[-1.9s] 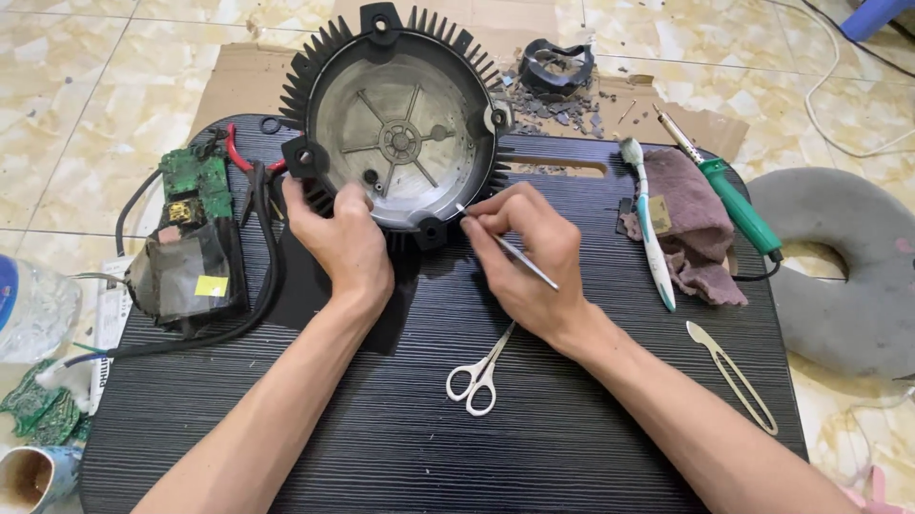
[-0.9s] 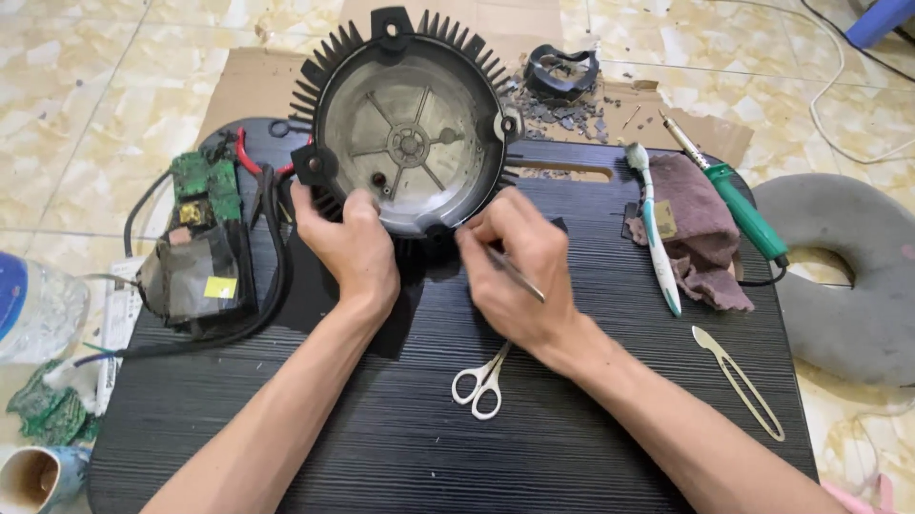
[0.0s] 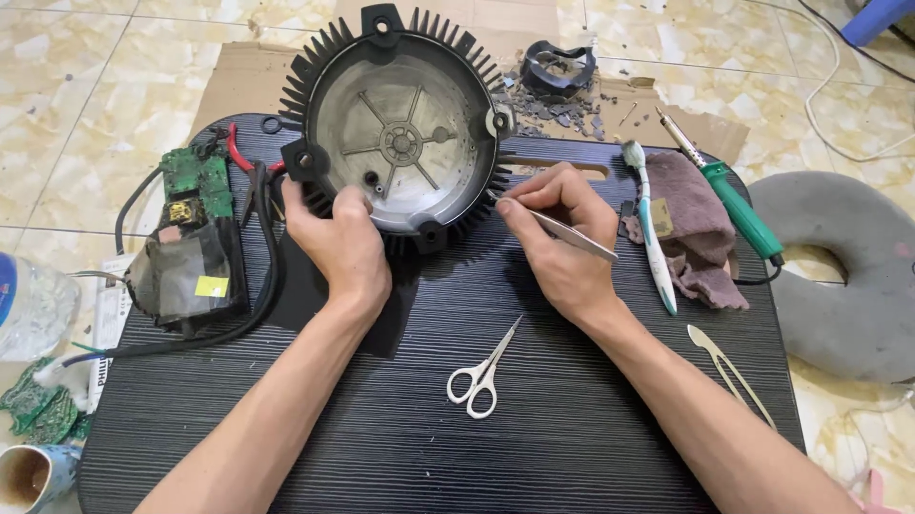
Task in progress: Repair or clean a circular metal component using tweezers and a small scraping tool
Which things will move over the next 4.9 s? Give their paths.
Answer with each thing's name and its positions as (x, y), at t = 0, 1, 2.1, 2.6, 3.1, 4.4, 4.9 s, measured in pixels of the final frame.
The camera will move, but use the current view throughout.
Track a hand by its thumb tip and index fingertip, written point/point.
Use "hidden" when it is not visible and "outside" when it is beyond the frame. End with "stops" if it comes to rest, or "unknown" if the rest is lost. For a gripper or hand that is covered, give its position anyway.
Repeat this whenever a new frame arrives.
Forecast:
round black finned metal housing: (397, 128) (417, 123) (414, 124) (417, 121) (418, 121) (421, 137) (415, 139)
metal tweezers: (560, 230) (535, 230) (535, 221) (527, 246) (539, 233) (522, 253) (544, 240)
left hand: (358, 203)/(321, 156) (362, 189)/(316, 134) (355, 186)/(317, 138) (357, 190)/(316, 135) (357, 191)/(319, 137) (367, 198)/(328, 140) (368, 200)/(305, 130)
right hand: (500, 198)/(521, 205) (495, 217)/(501, 221) (499, 213)/(505, 217) (485, 230)/(495, 238) (496, 222)/(502, 234) (481, 233)/(500, 231) (491, 227)/(501, 216)

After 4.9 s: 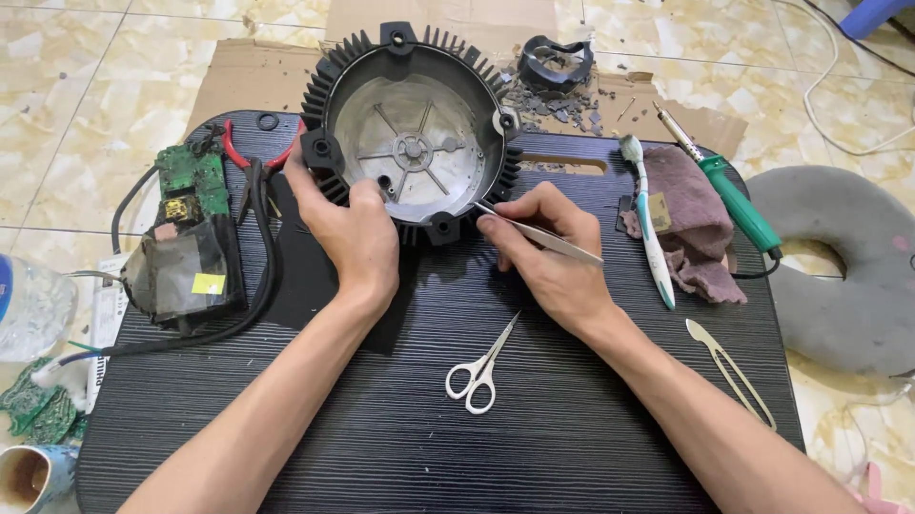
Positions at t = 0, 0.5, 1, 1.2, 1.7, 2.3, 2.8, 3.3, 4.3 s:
metal tweezers: (540, 236) (530, 245) (529, 239) (531, 236) (551, 224) (525, 250) (519, 255) (524, 247) (531, 240)
left hand: (364, 196)/(299, 126) (362, 197)/(305, 131) (361, 197)/(304, 133) (362, 197)/(303, 133) (369, 198)/(308, 130) (364, 198)/(295, 134) (370, 203)/(303, 139) (392, 182)/(323, 112) (459, 240)/(429, 225)
right hand: (487, 222)/(498, 211) (479, 224)/(485, 208) (490, 221)/(491, 198) (486, 219)/(492, 196) (508, 195)/(522, 195) (480, 214)/(488, 222) (475, 220)/(482, 229) (480, 218)/(486, 222) (482, 213)/(499, 221)

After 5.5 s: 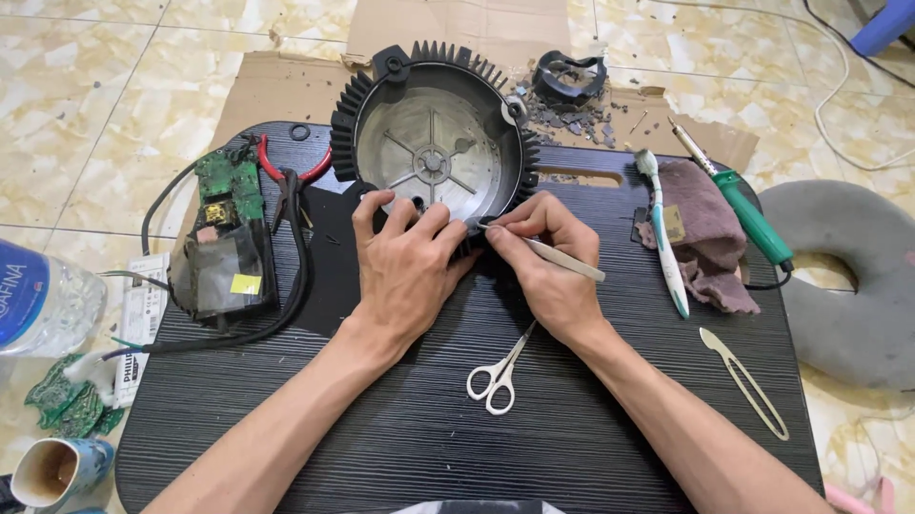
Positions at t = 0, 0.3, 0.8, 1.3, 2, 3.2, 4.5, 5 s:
metal tweezers: (545, 251) (545, 252) (556, 248) (553, 241) (552, 254) (552, 256) (563, 240) (582, 235)
left hand: (477, 249)/(452, 239) (478, 251)/(452, 240) (477, 247)/(450, 240) (481, 245)/(465, 214) (483, 244)/(465, 222) (485, 243)/(464, 225) stops
right hand: (491, 230)/(509, 238) (493, 229)/(511, 237) (508, 220)/(523, 230) (505, 227)/(527, 223) (503, 220)/(519, 236) (499, 223)/(512, 239) (507, 217)/(525, 236) (534, 202)/(551, 226)

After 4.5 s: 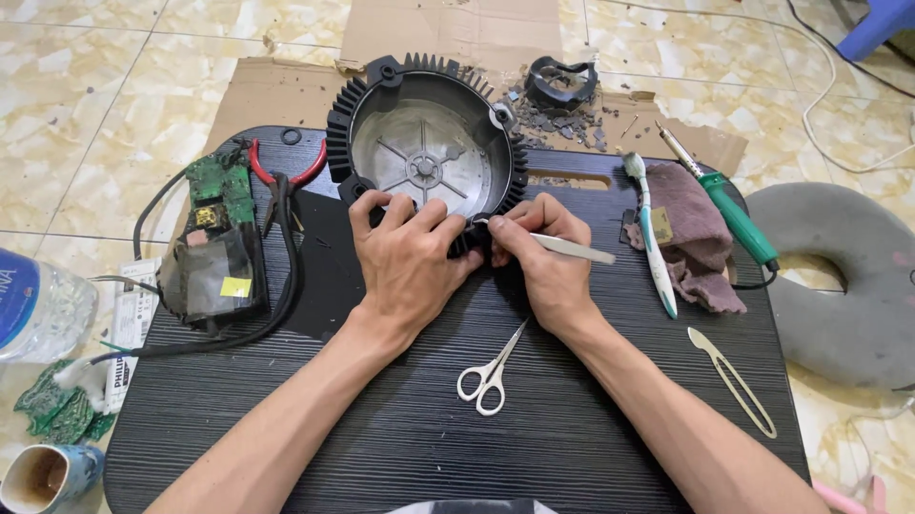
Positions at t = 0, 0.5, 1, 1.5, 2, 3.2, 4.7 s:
metal tweezers: (549, 241) (568, 236) (558, 244) (549, 243) (556, 240) (549, 246) (586, 238)
right hand: (494, 219)/(512, 237) (520, 204)/(537, 228) (506, 214)/(521, 236) (495, 217)/(513, 237) (503, 211)/(520, 234) (491, 220)/(511, 239) (536, 200)/(550, 225)

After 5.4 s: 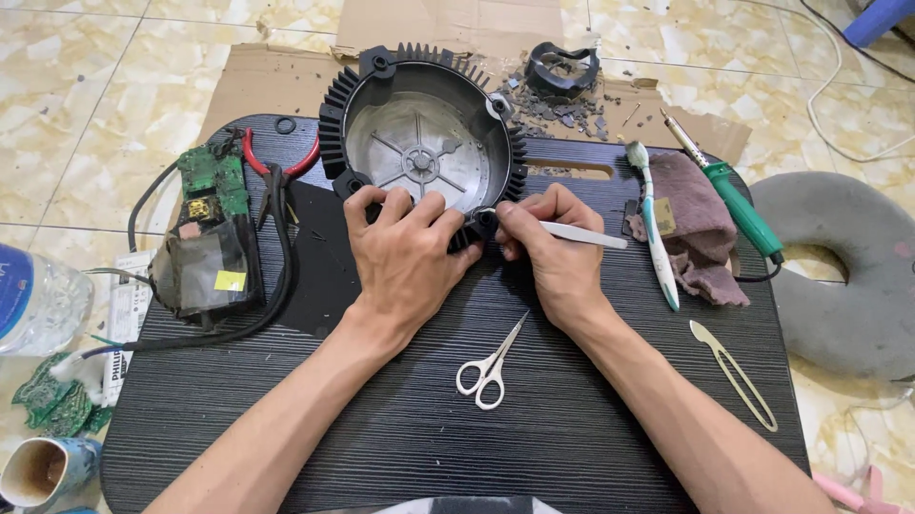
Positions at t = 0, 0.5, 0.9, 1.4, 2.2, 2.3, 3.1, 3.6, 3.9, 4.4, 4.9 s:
metal tweezers: (558, 230) (563, 229) (560, 229) (555, 229) (553, 231) (553, 230) (582, 225) (561, 226) (577, 219) (578, 220) (554, 235)
right hand: (501, 205)/(525, 226) (507, 204)/(532, 225) (506, 202)/(526, 223) (500, 205)/(520, 225) (497, 207)/(517, 226) (496, 206)/(517, 224) (529, 188)/(541, 212) (501, 202)/(517, 221) (523, 184)/(534, 213) (522, 188)/(538, 217) (496, 214)/(516, 233)

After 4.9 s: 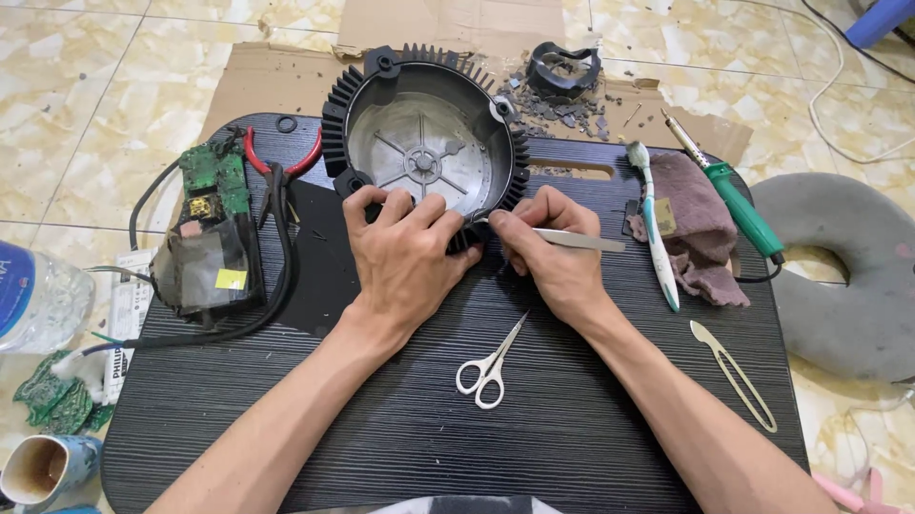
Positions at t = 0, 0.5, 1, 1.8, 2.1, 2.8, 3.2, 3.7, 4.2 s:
metal tweezers: (553, 236) (552, 235) (548, 235) (535, 245) (538, 245) (572, 229) (556, 235) (559, 214) (529, 210)
left hand: (480, 236)/(450, 230) (480, 236)/(450, 229) (474, 238)/(448, 223) (431, 227)/(420, 184) (381, 174)/(319, 116) (377, 185)/(318, 123) (382, 194)/(313, 137) (380, 195)/(309, 136) (379, 191)/(315, 131)
right hand: (496, 213)/(516, 233) (495, 215)/(513, 236) (488, 224)/(508, 232) (472, 235)/(497, 246) (475, 236)/(493, 244) (522, 208)/(536, 199) (509, 228)/(517, 219) (514, 216)/(537, 213) (483, 229)/(501, 221)

